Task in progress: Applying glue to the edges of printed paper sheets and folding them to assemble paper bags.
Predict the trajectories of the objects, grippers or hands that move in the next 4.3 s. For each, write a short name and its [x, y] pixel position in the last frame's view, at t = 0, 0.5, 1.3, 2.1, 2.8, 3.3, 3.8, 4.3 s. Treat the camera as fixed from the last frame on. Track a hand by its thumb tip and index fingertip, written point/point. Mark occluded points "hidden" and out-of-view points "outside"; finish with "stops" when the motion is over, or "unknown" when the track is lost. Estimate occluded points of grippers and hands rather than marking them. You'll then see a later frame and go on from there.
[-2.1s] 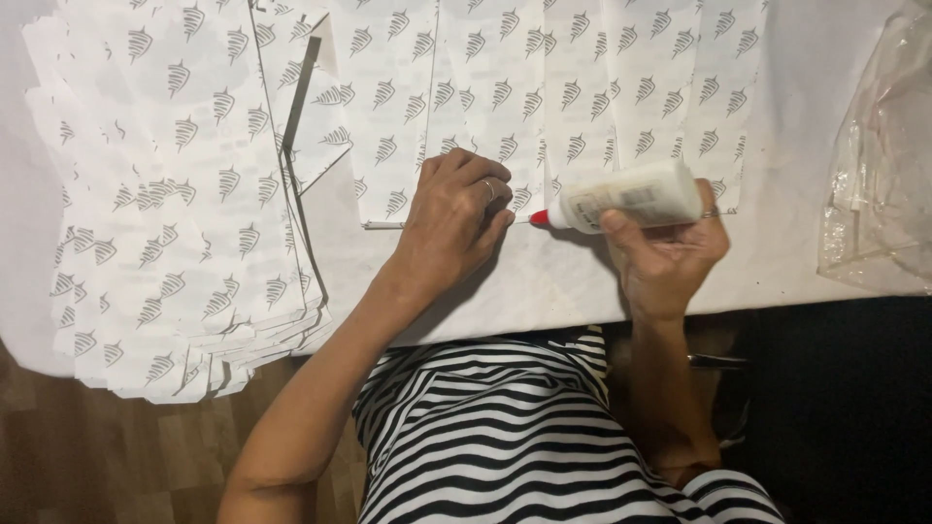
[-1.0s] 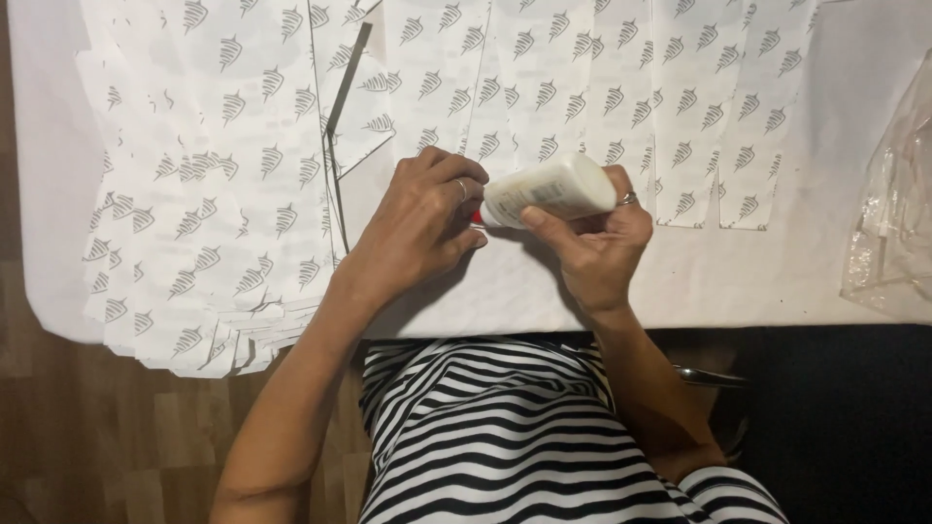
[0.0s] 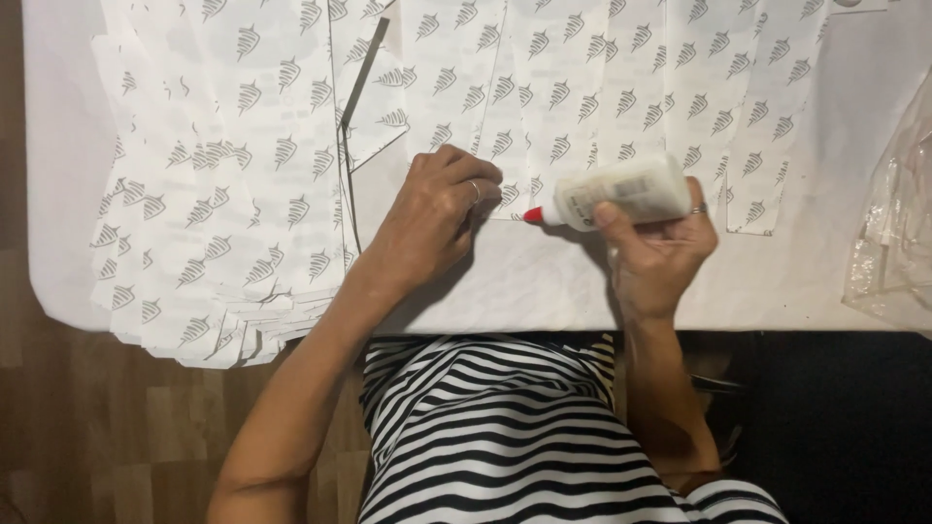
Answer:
white glue bottle with red tip: [615, 195] [525, 175] [515, 179] [888, 260] [931, 279] stops
bunch of leaf-printed paper bags: [604, 102] [604, 102] [604, 102] [604, 102] [601, 76] stops
left hand: [489, 203]/[496, 204] [433, 217]/[435, 183] [420, 208]/[432, 182] [464, 177]/[480, 159] [741, 218]/[757, 208] [745, 222]/[741, 218] [737, 213]/[728, 215] [732, 206]/[745, 187]
right hand: [584, 204]/[628, 184] [506, 198]/[543, 171] [495, 199]/[532, 173] [885, 263]/outside [783, 214]/[792, 199] [781, 218]/[785, 214] [781, 210]/[790, 218] [779, 203]/[809, 187]

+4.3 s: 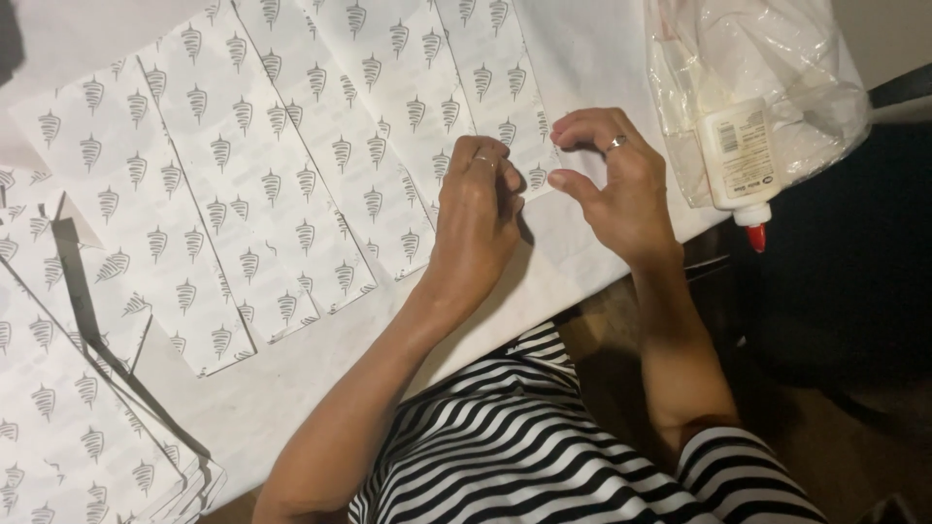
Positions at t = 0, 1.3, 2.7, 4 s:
left hand: [509, 195]/[508, 172] [520, 195]/[512, 178] [462, 242]/[453, 240] [482, 217]/[444, 220]
right hand: [549, 170]/[561, 144] [554, 170]/[561, 141] [491, 225]/[490, 221] [487, 205]/[486, 188]

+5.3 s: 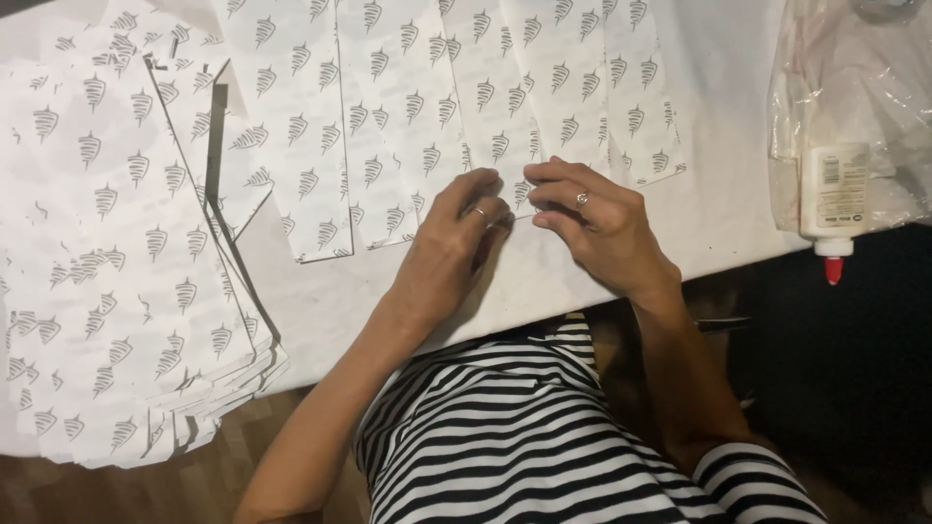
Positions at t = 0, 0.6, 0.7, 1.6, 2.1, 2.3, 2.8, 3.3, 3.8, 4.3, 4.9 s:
left hand: [502, 225]/[502, 215] [506, 217]/[502, 214] [508, 213]/[501, 211] [499, 206]/[497, 197] [512, 201]/[497, 194] [497, 205]/[496, 195] [493, 220]/[493, 207] [431, 236]/[427, 230] [433, 224]/[426, 230] [428, 222]/[424, 216] [433, 220]/[421, 212]
right hand: [530, 217]/[530, 200] [538, 210]/[540, 203] [540, 204]/[542, 200] [514, 200]/[540, 176] [539, 195]/[547, 176] [548, 195]/[543, 173] [533, 184]/[524, 172] [465, 228]/[463, 216] [464, 212]/[473, 219] [436, 214]/[456, 192] [461, 209]/[461, 195]

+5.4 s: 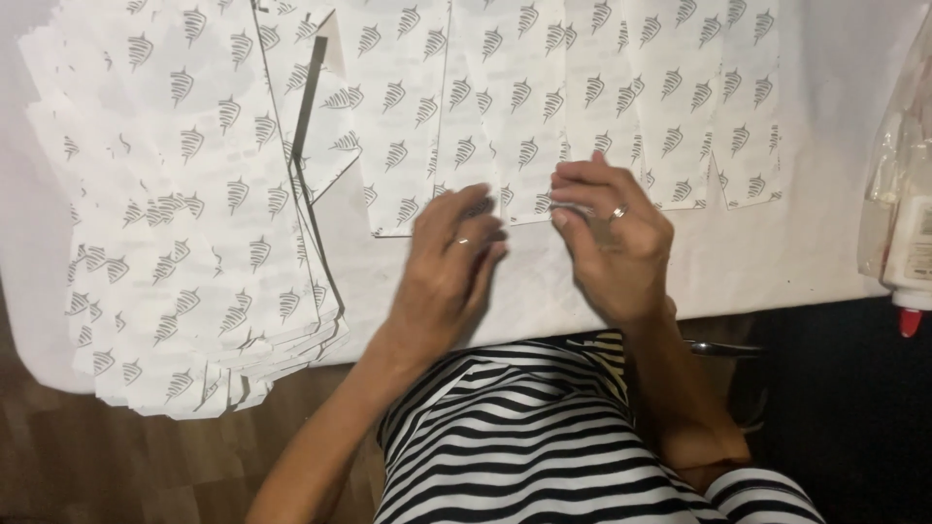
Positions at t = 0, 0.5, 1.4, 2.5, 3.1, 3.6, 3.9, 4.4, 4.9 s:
bunch of leaf-printed paper bags: [562, 99] [567, 104] [570, 109] [566, 104] [565, 104] [568, 105] [569, 105] [564, 92] [563, 71]
left hand: [507, 244]/[502, 224] [453, 236]/[448, 229] [452, 215]/[445, 223] [451, 210]/[441, 200] [369, 241]/[365, 233] [376, 228]/[370, 230] [379, 220]/[370, 231] [366, 222]/[357, 211] [380, 211]/[361, 199]
right hand: [553, 206]/[550, 198] [479, 237]/[481, 223] [486, 216]/[496, 227] [480, 210]/[478, 195] [408, 240]/[410, 226] [413, 229]/[421, 229] [416, 219]/[426, 230] [414, 217]/[412, 206] [420, 215]/[415, 202]

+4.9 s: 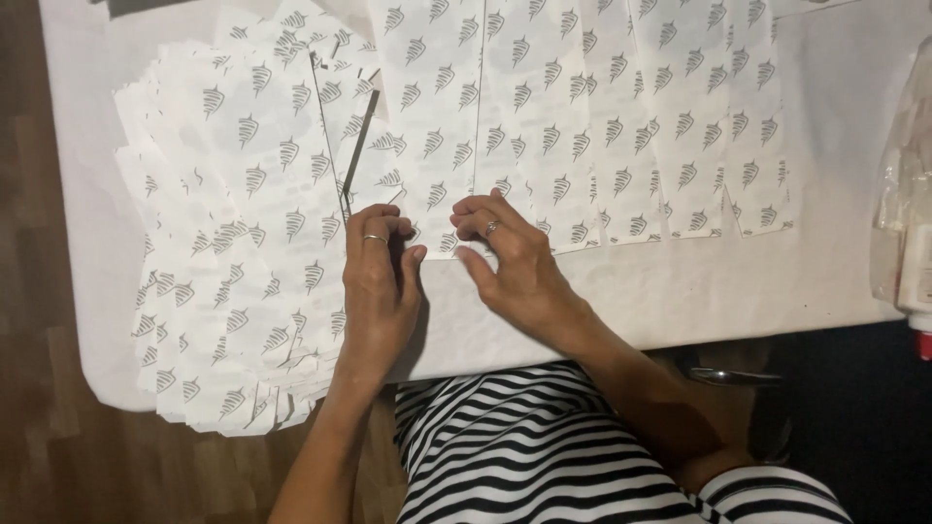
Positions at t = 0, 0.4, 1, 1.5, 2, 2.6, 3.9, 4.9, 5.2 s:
bunch of leaf-printed paper bags: [585, 116] [590, 137] [590, 137] [590, 137] [590, 137] [590, 137] [555, 116] [580, 103] [542, 104]
left hand: [422, 243]/[406, 233] [458, 284]/[442, 262] [610, 411]/[614, 402] [612, 364]/[602, 354] [610, 356]/[583, 348] [613, 400]/[563, 404] [583, 98]/[499, 89] [563, 114]/[537, 106] [568, 137]/[531, 115]
right hand: [460, 247]/[457, 236] [498, 279]/[495, 262] [612, 405]/[619, 398] [605, 354]/[628, 358] [603, 355]/[608, 362] [632, 368]/[632, 370] [585, 134]/[643, 100] [636, 158]/[639, 9] [638, 172]/[643, 158]

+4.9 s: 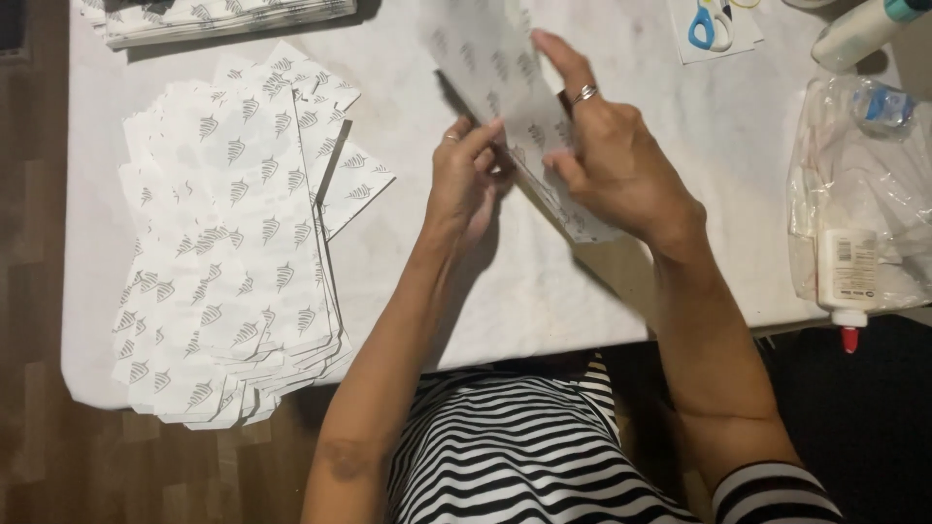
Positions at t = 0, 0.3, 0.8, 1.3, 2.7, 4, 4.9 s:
bunch of leaf-printed paper bags: [517, 116] [488, 119] [535, 147] [546, 163] [548, 160] [547, 218] [517, 285]
left hand: [502, 124]/[482, 120] [506, 142]/[477, 127] [452, 156]/[436, 80] [479, 164]/[473, 105] [493, 154]/[480, 117] [729, 246]/[714, 243] [720, 287]/[672, 299]
right hand: [557, 153]/[540, 31] [566, 170]/[568, 157] [624, 210]/[669, 126] [674, 212]/[703, 163] [655, 208]/[682, 147] [684, 275]/[748, 248] [714, 361]/[714, 268]

